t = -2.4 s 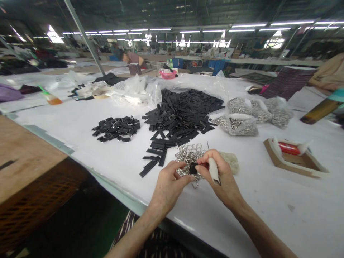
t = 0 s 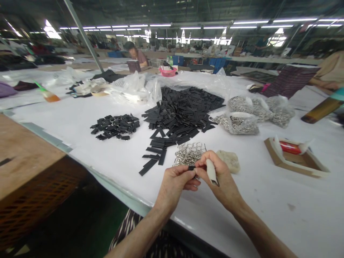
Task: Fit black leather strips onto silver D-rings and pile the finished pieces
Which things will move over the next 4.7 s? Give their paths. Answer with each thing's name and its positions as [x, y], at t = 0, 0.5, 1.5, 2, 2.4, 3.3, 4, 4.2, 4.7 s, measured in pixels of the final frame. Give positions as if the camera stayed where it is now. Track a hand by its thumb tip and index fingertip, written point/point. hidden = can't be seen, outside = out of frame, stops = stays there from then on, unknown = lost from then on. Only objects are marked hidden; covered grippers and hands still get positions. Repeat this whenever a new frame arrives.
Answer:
white-handled awl: [211, 171] [216, 167] [264, 150] [256, 149] [247, 152] [256, 152] [244, 155] stops
folded black leather strip with D-ring: [191, 168] [191, 168] [197, 165] [204, 166] [207, 167] [209, 167] [210, 172] [210, 173] [209, 176]
left hand: [197, 172]/[196, 174] [196, 169]/[196, 172] [203, 164]/[201, 168] [210, 165]/[208, 169] [212, 167]/[210, 170] [213, 169]/[214, 171] [214, 173]/[215, 176] [214, 175]/[215, 178] [214, 177]/[216, 183]
right hand: [200, 170]/[202, 167] [202, 163]/[206, 163] [242, 148]/[245, 151] [238, 151]/[241, 156] [233, 155]/[234, 157] [231, 153]/[236, 159] [223, 160]/[228, 164] [223, 160]/[228, 164] [222, 161]/[227, 166]

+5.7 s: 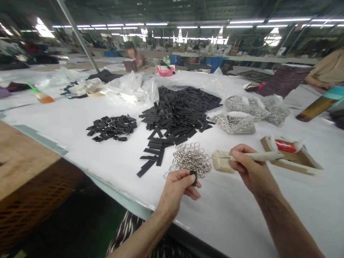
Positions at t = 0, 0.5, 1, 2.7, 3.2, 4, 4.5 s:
white-handled awl: [258, 156] [244, 161] hidden hidden [230, 171] [259, 155] [201, 191]
folded black leather strip with D-ring: [193, 178] [140, 143] hidden hidden hidden hidden hidden
black leather strip: [148, 158] [148, 158] [148, 158] outside outside stops
black leather strip: [144, 170] [144, 170] [144, 170] [144, 170] [146, 169] [145, 172] [151, 175]
left hand: [197, 177]/[200, 185] [141, 141]/[141, 142] [135, 153]/[137, 153] [26, 159]/[34, 159] [151, 171]/[151, 166] [148, 168]/[147, 168] [156, 171]/[154, 172]
right hand: [234, 153]/[237, 160] [225, 161]/[228, 161] unknown

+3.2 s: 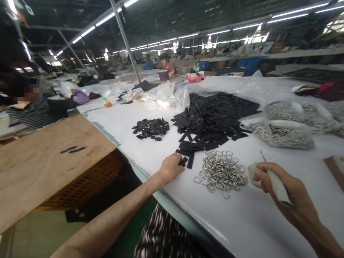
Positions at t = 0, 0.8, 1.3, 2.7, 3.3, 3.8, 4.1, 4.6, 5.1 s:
white-handled awl: [277, 185] [325, 172] [236, 199] [250, 188] [254, 189] [233, 205] [236, 207] [236, 210] [244, 201]
black leather strip: [178, 166] [178, 168] [185, 172] [220, 195] [223, 192] [214, 178] [215, 178] [213, 181] [220, 180]
silver D-ring: hidden hidden [223, 184] [229, 185] [224, 189] [213, 176] [215, 180] [218, 183] [221, 186]
left hand: [182, 168]/[183, 164] [180, 165]/[178, 165] [190, 169]/[186, 170] [222, 197]/[229, 199] [224, 195]/[227, 182] [217, 183]/[216, 175] [217, 187]/[217, 176] [218, 181]/[215, 179] [219, 180]/[224, 184]
right hand: [258, 175]/[257, 172] [286, 162]/[274, 165] [227, 185]/[224, 188] [233, 180]/[235, 181] [237, 182]/[237, 183] [226, 192]/[220, 196] [227, 192]/[223, 200] [225, 194]/[220, 196] [228, 187]/[230, 186]

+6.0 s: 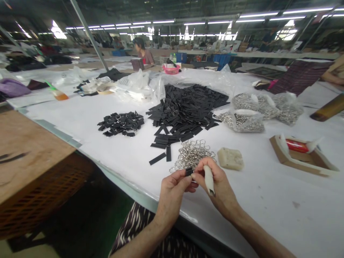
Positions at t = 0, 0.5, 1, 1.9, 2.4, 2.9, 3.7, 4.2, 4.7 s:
white-handled awl: [209, 179] [209, 183] [212, 180] [212, 179] [211, 177] [211, 177] [211, 178] [211, 177] [225, 170]
black leather strip: [189, 172] [191, 172] [194, 170] [192, 171] [193, 170] stops
silver D-ring: [192, 178] [194, 179] [198, 178] [195, 178] [196, 177] [197, 177] [197, 178] [198, 177] [199, 175]
left hand: [192, 176]/[194, 176] [195, 177]/[198, 177] [197, 175]/[198, 168] [197, 175]/[200, 176] [197, 174]/[199, 177] stops
right hand: [196, 175]/[200, 173] [198, 175]/[197, 173] [200, 173]/[202, 170] [199, 174]/[200, 171] [200, 173]/[201, 170] [200, 172]/[202, 169] [201, 173]/[201, 171] [202, 172]/[202, 170] [209, 164]/[213, 166]

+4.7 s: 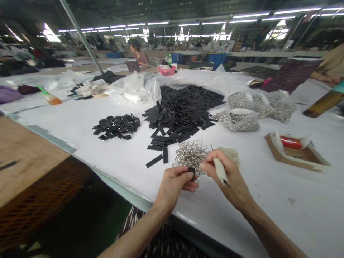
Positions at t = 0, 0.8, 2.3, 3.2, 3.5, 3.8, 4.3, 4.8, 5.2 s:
white-handled awl: [220, 171] [261, 148] [247, 156] [239, 162] [267, 161] [257, 160] [251, 161] [247, 159] [238, 162]
black leather strip: [191, 171] [193, 166] [200, 172] [202, 180] [197, 182] [194, 182] [178, 172] [112, 128] hidden
silver D-ring: [195, 176] [198, 172] [204, 177] [205, 186] hidden hidden hidden hidden hidden
left hand: [194, 173]/[197, 176] [197, 168]/[195, 169] [203, 174]/[206, 175] [204, 180]/[208, 185] [199, 181]/[201, 187] [196, 181]/[199, 187] [181, 172]/[181, 176] [117, 123]/[115, 122] [154, 164]/[155, 161]
right hand: [204, 165]/[208, 167] [242, 145]/[245, 154] [225, 156]/[229, 164] [217, 169]/[221, 173] [238, 162]/[240, 165] [232, 159]/[234, 163] [227, 156]/[226, 161] [224, 153]/[225, 152] [217, 156]/[219, 153]

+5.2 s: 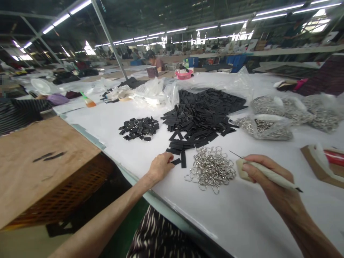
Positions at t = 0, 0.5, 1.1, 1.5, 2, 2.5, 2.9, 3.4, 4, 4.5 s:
white-handled awl: [270, 176] [276, 181] [264, 184] [234, 196] [207, 196] [230, 186] [230, 193] [233, 192] [220, 204] [225, 209]
black leather strip: [176, 162] [188, 172] [210, 169] [186, 168] [185, 178] [200, 187] [205, 192] [211, 193] [204, 176] [204, 179]
silver D-ring: hidden hidden hidden hidden [196, 180] [214, 179] [216, 189] [212, 192] [204, 176] hidden
left hand: [173, 166]/[173, 163] [188, 170]/[187, 169] [209, 173]/[208, 169] [189, 171]/[188, 167] [188, 177]/[189, 180] [205, 188]/[207, 192] [206, 193]/[210, 201] [212, 196]/[218, 181] [206, 182]/[206, 173] [206, 177]/[202, 176]
right hand: [244, 165]/[245, 162] [249, 166]/[247, 166] [238, 173]/[239, 175] [219, 188]/[218, 187] [204, 186]/[201, 188] [220, 183]/[218, 181] [224, 189]/[221, 189] [224, 181]/[223, 183] [213, 188]/[208, 195] [216, 190]/[213, 200]

